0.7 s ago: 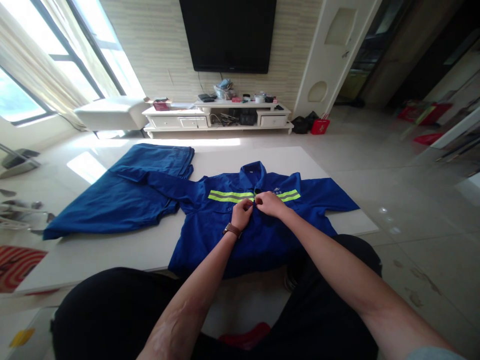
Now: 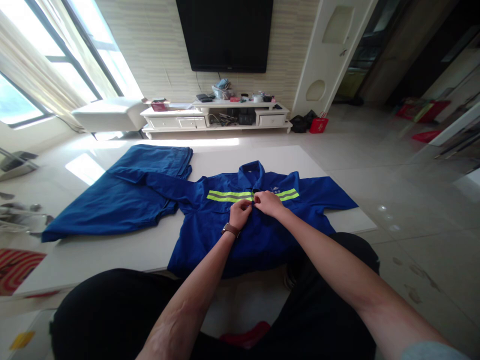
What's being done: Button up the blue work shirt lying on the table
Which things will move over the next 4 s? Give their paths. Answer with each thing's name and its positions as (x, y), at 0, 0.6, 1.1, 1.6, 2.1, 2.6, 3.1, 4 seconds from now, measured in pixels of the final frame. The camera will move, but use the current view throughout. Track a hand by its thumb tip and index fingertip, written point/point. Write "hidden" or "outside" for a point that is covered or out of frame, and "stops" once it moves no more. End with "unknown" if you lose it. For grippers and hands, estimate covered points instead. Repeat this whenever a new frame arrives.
blue work shirt with reflective stripes: (251, 219) (250, 219) (248, 219) (249, 218) (250, 219) (249, 208) stops
left hand: (250, 206)/(253, 205) (252, 205)/(252, 205) (251, 202)/(251, 209) (251, 203)/(251, 207) (250, 206)/(250, 201) (238, 204)/(233, 192) (237, 183)/(232, 175) (235, 172)/(232, 165)
right hand: (257, 204)/(255, 204) (256, 203)/(254, 204) (253, 201)/(253, 204) (254, 200)/(254, 201) (258, 199)/(258, 196) (255, 201)/(260, 190) (253, 182)/(256, 174) (252, 171)/(255, 163)

